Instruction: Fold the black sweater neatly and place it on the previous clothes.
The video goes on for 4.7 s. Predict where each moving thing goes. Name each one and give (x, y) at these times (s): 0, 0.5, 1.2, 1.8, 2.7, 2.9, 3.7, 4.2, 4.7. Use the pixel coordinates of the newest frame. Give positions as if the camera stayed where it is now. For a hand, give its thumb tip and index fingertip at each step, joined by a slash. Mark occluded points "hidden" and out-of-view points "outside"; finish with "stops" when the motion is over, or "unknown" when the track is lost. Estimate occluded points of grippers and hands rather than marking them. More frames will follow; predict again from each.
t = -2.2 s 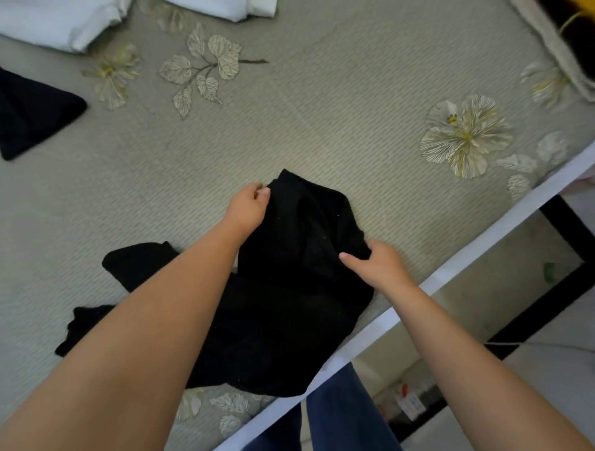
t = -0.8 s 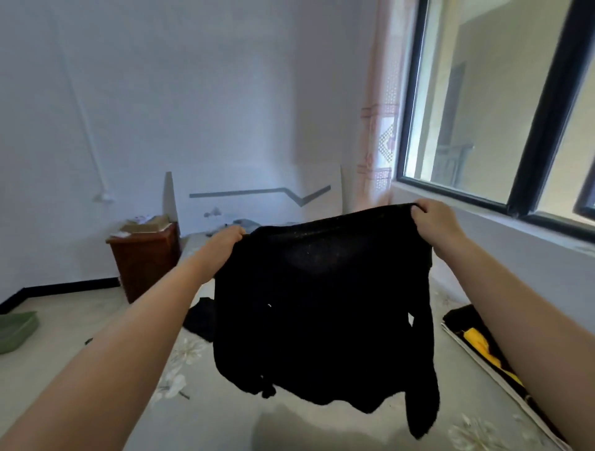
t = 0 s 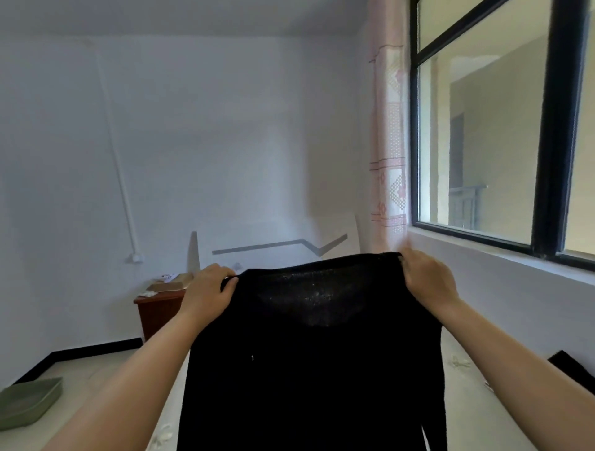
black sweater: (314, 372) (317, 421) outside outside outside outside outside outside outside
left hand: (234, 276)/(234, 274) (209, 334)/(218, 327) outside outside outside outside outside outside (186, 327)/(181, 325)
right hand: (403, 257)/(402, 255) (375, 336)/(368, 332) outside outside outside outside outside (374, 434)/(363, 438) (425, 301)/(420, 310)

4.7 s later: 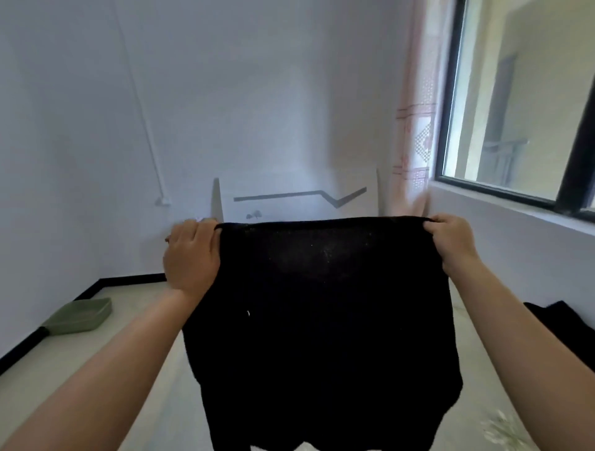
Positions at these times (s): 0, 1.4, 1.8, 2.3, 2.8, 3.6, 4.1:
black sweater: (325, 335) (310, 388) (303, 402) (311, 401) (302, 406) (289, 408) (294, 398)
left hand: (219, 226)/(214, 229) (275, 333)/(271, 324) (299, 368)/(292, 357) (320, 376)/(313, 366) (318, 380)/(313, 366) (263, 384)/(255, 376) (265, 367)/(265, 361)
right hand: (423, 227)/(416, 233) (331, 342)/(335, 331) (366, 353)/(366, 346) (363, 364)/(368, 353) (388, 384)/(390, 382) (317, 376)/(317, 368) (353, 368)/(346, 353)

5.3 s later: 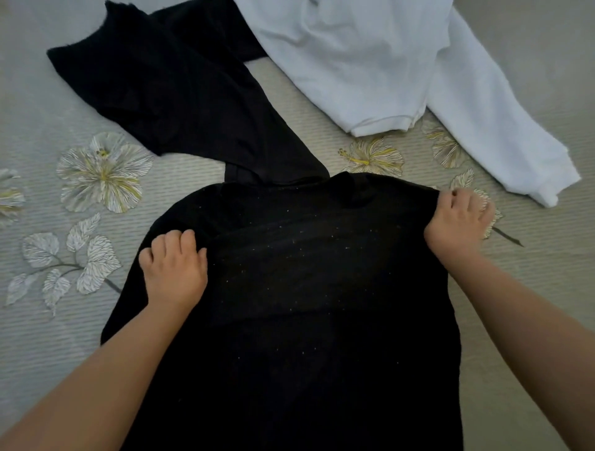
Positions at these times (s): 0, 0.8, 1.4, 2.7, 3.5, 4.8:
black sweater: (302, 339) (277, 366) (277, 424) (322, 389) (316, 361) (310, 351)
left hand: (201, 252)/(184, 247) (223, 326)/(203, 295) outside (259, 314)/(258, 284) (181, 238)/(189, 247) (248, 291)/(229, 256)
right hand: (448, 214)/(452, 195) (284, 359)/(289, 319) (281, 350)/(285, 311) (397, 332)/(420, 300) (429, 290)/(437, 262) (378, 276)/(394, 243)

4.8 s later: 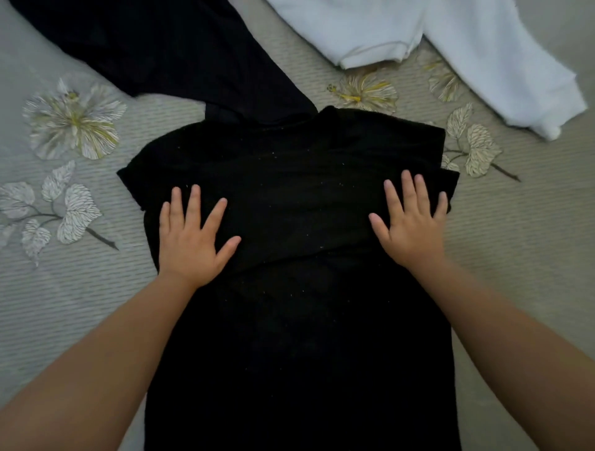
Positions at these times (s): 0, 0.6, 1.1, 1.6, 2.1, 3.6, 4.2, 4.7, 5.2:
black sweater: (302, 293) (306, 312) (300, 367) (320, 378) (324, 436) (308, 294) (338, 298) (443, 307) (397, 359)
left hand: (236, 234)/(216, 202) (297, 412)/(280, 374) outside outside outside (155, 208)/(154, 188) (422, 216)/(467, 194) (490, 165)/(502, 160) (289, 353)/(286, 334)
right hand: (370, 215)/(388, 184) (358, 411)/(357, 370) outside outside outside (423, 172)/(426, 169) (432, 312)/(452, 309) outside outside/(408, 445)

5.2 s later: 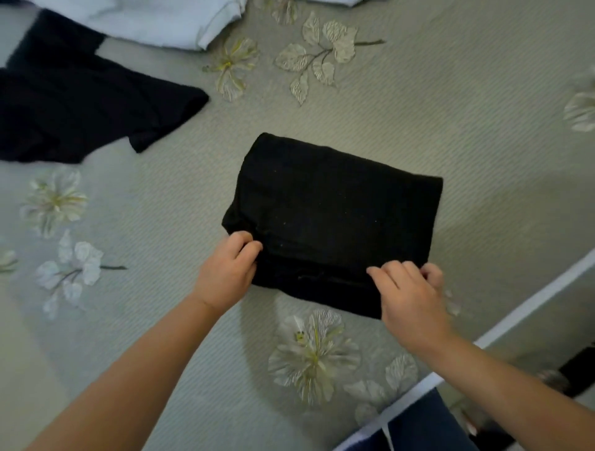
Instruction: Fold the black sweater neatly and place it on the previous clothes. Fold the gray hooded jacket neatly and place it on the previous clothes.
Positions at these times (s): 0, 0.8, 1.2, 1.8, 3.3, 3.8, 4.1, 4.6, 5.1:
black sweater: (335, 219) (325, 225) (355, 216) hidden outside outside outside outside outside
left hand: (254, 255)/(253, 249) (272, 263)/(286, 235) (293, 244)/(307, 205) unknown
right hand: (401, 287)/(378, 273) (374, 315)/(367, 271) (420, 257)/(402, 210) unknown

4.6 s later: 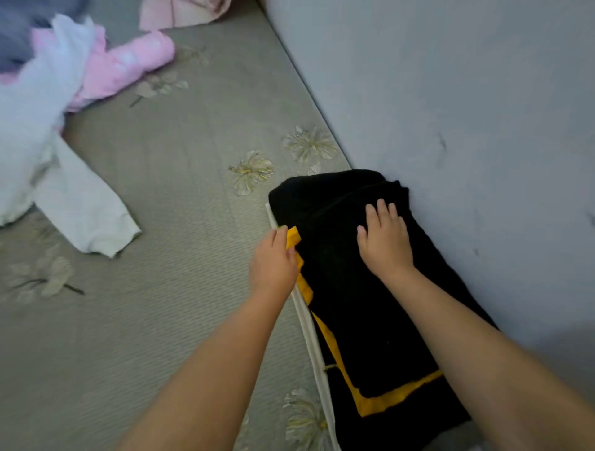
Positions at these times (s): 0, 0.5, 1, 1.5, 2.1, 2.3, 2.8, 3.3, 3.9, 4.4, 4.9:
black sweater: (381, 298) (352, 411) hidden hidden hidden hidden hidden hidden hidden hidden hidden
left hand: (289, 240)/(280, 220) outside unknown
right hand: (361, 224)/(370, 201) outside unknown

